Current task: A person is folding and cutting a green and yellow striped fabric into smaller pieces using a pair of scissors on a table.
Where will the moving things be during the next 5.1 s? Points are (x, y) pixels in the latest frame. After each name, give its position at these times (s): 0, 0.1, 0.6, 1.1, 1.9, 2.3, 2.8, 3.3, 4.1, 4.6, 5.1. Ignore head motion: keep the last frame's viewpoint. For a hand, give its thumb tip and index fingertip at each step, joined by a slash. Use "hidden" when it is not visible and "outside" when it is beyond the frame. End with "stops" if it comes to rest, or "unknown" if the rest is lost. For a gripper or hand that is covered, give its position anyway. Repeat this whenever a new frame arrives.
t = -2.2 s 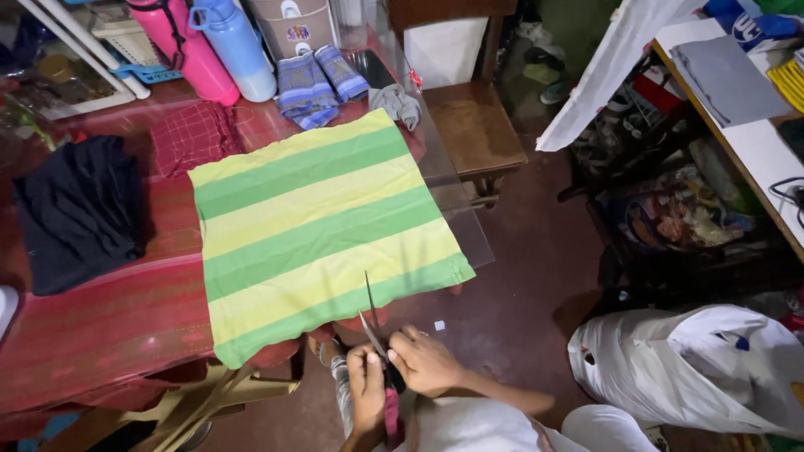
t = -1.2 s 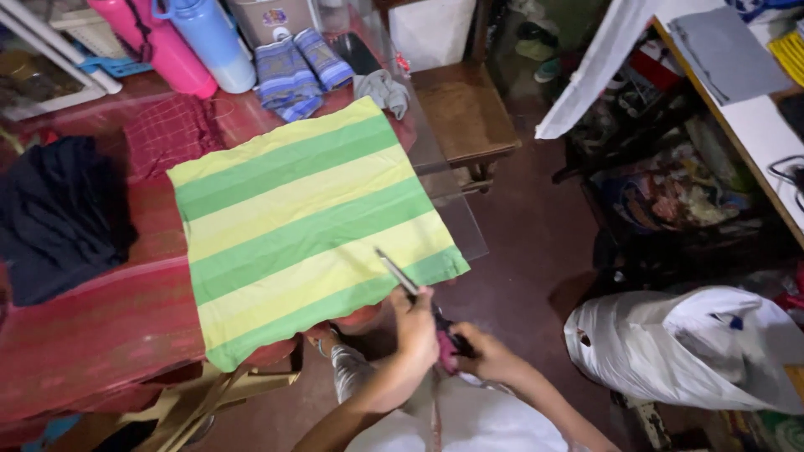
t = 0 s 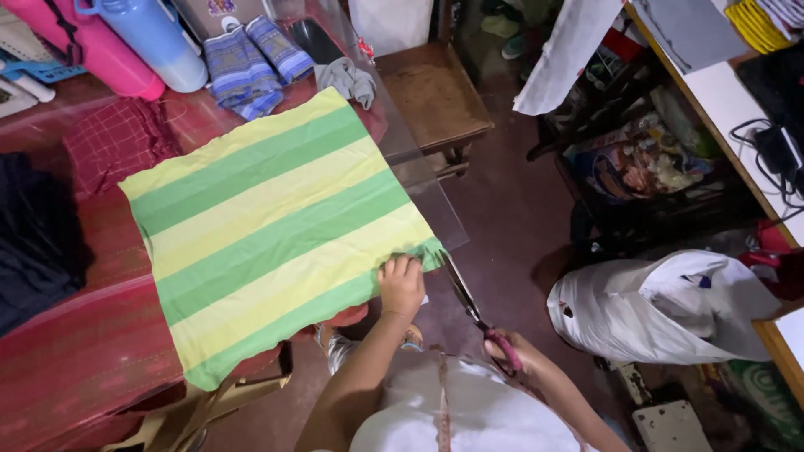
green and yellow striped fabric: (279, 234) (279, 235) (281, 237) (278, 237) (280, 237) (281, 240) (281, 240) (267, 232) (256, 226) (261, 225) (264, 227)
scissors with pink and black handles: (477, 319) (472, 316) (451, 298) (446, 289) (444, 284) (444, 283) (441, 268) (440, 268) (440, 265) (441, 269) (432, 254)
left hand: (420, 267)/(419, 265) (417, 268)/(418, 268) (425, 271)/(420, 271) (425, 271)/(419, 272) (426, 269)/(419, 269) (427, 268)/(420, 269) (426, 266)/(418, 267) (422, 267)/(413, 265) (372, 233)/(378, 223) (382, 247)/(398, 231) (407, 261)/(419, 240)
right hand: (481, 344)/(483, 345) (478, 339)/(480, 343) (453, 314)/(452, 319) (445, 305)/(451, 312) (438, 295)/(447, 309) (438, 294)/(454, 308) (434, 280)/(455, 300) (438, 277)/(449, 293) (445, 279)/(458, 298) (453, 286)/(459, 303) (440, 266)/(447, 285)

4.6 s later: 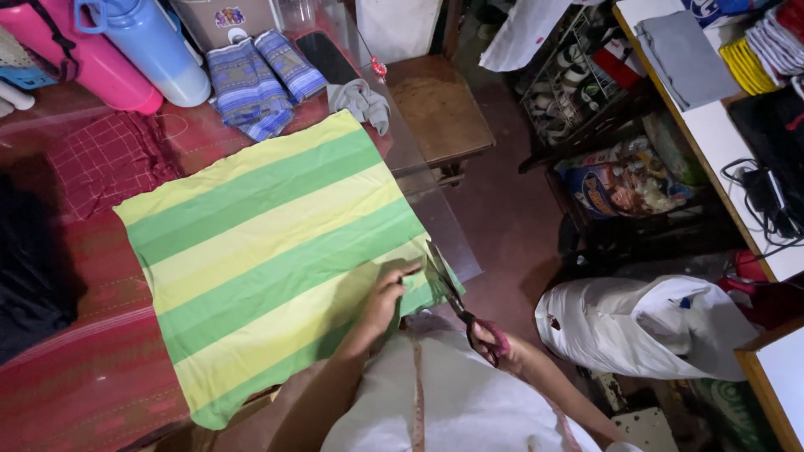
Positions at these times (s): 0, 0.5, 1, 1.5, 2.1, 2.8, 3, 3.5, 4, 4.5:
scissors with pink and black handles: (459, 305) (453, 293) (449, 288) (443, 275) (433, 264) (425, 243) stops
left hand: (402, 284)/(418, 267) (425, 296)/(436, 275) (429, 295)/(431, 289) (418, 296)/(414, 263) (426, 302)/(412, 274) (421, 297)/(420, 266) (417, 282)/(414, 257) (405, 244)/(402, 207) stops
right hand: (472, 324)/(476, 338) (462, 306)/(466, 323) (450, 301)/(462, 313) (443, 287)/(445, 295) (435, 275)/(433, 282) (425, 250)/(423, 257) (434, 256)/(425, 262) (433, 257)/(432, 265) (431, 252)/(434, 256) (427, 257)/(432, 262)

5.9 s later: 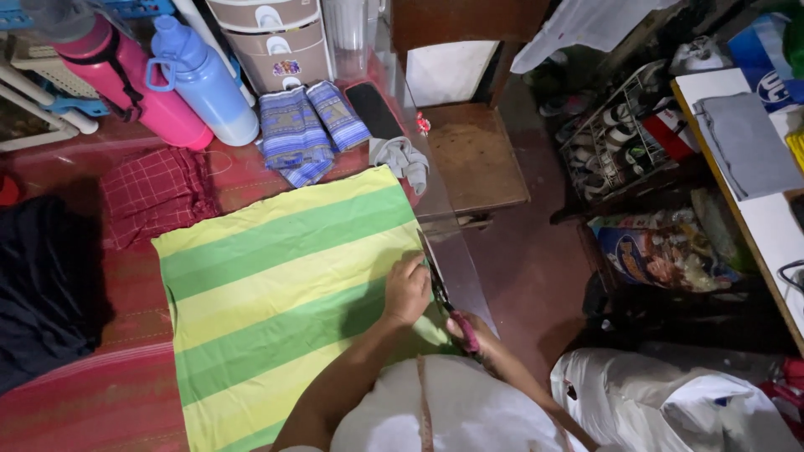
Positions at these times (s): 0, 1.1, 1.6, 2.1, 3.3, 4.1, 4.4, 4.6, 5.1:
green and yellow striped fabric: (303, 311) (302, 310) (301, 308) (306, 303) (294, 299) (287, 288) stops
scissors with pink and black handles: (447, 304) (441, 281) (441, 279) (430, 263) (416, 246) (417, 243) (412, 235) (405, 224) (403, 216)
left hand: (428, 273)/(426, 274) (429, 276)/(425, 279) (387, 275)/(382, 268) (196, 337)/(178, 361) (377, 198)/(368, 176) (367, 184)/(356, 164) stops
right hand: (444, 319)/(446, 316) (438, 287)/(439, 290) (437, 292)/(439, 296) (429, 266)/(447, 290) (419, 246)/(429, 267) (423, 245)/(423, 258) (416, 237)/(426, 257) (409, 221)/(415, 244) (405, 219)/(419, 236)

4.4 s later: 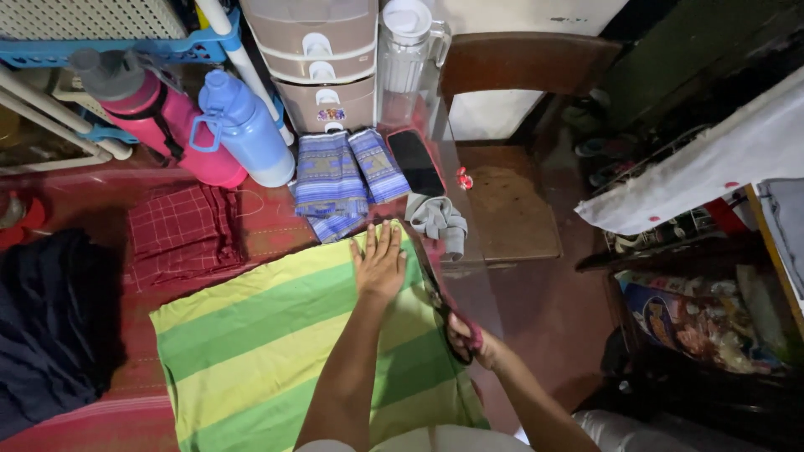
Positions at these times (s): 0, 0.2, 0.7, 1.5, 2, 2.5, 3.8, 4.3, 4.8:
green and yellow striped fabric: (306, 359) (309, 358) (309, 358) (307, 358) (307, 356) (306, 358) outside outside (304, 411)
scissors with pink and black handles: (443, 309) (437, 294) (438, 289) (443, 290) (434, 274) (436, 276) (465, 320) stops
left hand: (404, 253)/(396, 227) (406, 253)/(397, 228) (404, 255)/(397, 226) (402, 259)/(398, 225) (403, 259)/(399, 225) (403, 260)/(401, 230) (272, 391)/(283, 370) outside outside
right hand: (449, 315)/(456, 336) (443, 295)/(446, 318) (439, 296)/(452, 314) (437, 304)/(443, 308) (430, 286)/(442, 304) (430, 286)/(444, 300) (417, 450)/(413, 412) outside (318, 289)/(333, 243)

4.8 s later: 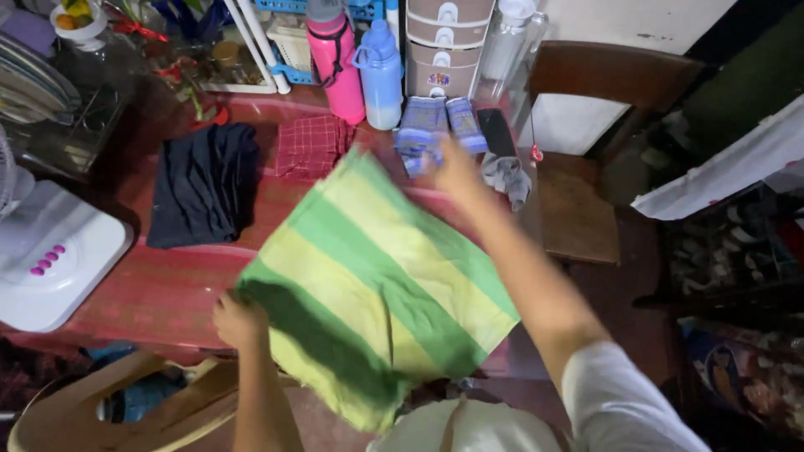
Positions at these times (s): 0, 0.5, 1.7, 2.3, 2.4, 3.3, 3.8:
green and yellow striped fabric: (374, 286) (367, 279) (404, 297) (394, 294) (393, 292) (380, 290) (364, 287)
left hand: (244, 291)/(238, 290) (319, 304)/(294, 287) (293, 283)/(291, 270) (291, 278)/(281, 268) (315, 286)/(294, 266) (302, 264)/(282, 244) (268, 216)/(262, 210)
right hand: (422, 159)/(439, 132) (428, 323)/(438, 289) (340, 265)/(336, 250) (311, 247)/(308, 234) (300, 253)/(297, 236) (396, 285)/(405, 256) (406, 293)/(425, 265)

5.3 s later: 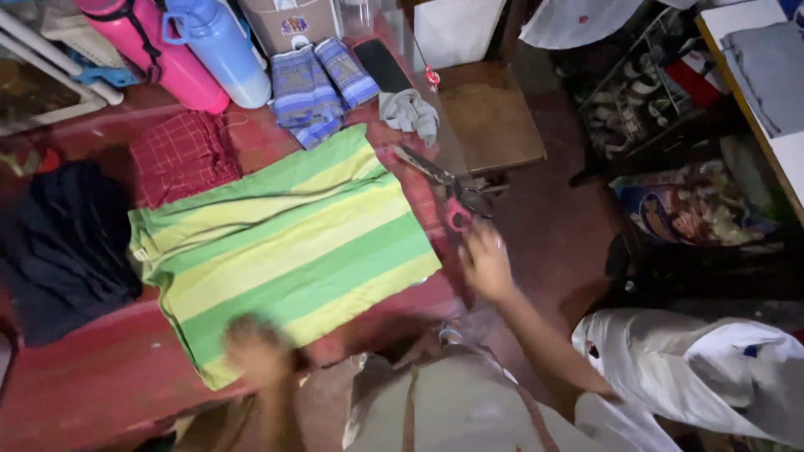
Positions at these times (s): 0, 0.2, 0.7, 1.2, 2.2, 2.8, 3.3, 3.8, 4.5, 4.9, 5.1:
scissors with pink and black handles: (450, 183) (451, 181) (480, 235) (500, 314) (479, 312) (484, 314) (478, 309) (483, 303) (478, 306) (487, 314) (483, 314)
left hand: (272, 327)/(254, 316) (405, 291)/(399, 283) (433, 277)/(430, 272) (425, 272)/(426, 270) (430, 272)/(429, 269) (444, 268)/(446, 270) (447, 275)/(450, 271) (446, 275)/(448, 271) (442, 268)/(441, 263) (447, 283)/(446, 279) (449, 283)/(448, 279)
right hand: (457, 248)/(458, 230) (459, 220)/(461, 201) (488, 257)/(500, 251) (513, 337)/(508, 331) (488, 330)/(487, 334) (495, 325)/(489, 331) (482, 322)/(482, 329) (487, 319)/(492, 328) (485, 323)/(487, 330) (492, 325)/(487, 331) (489, 328)/(487, 334)

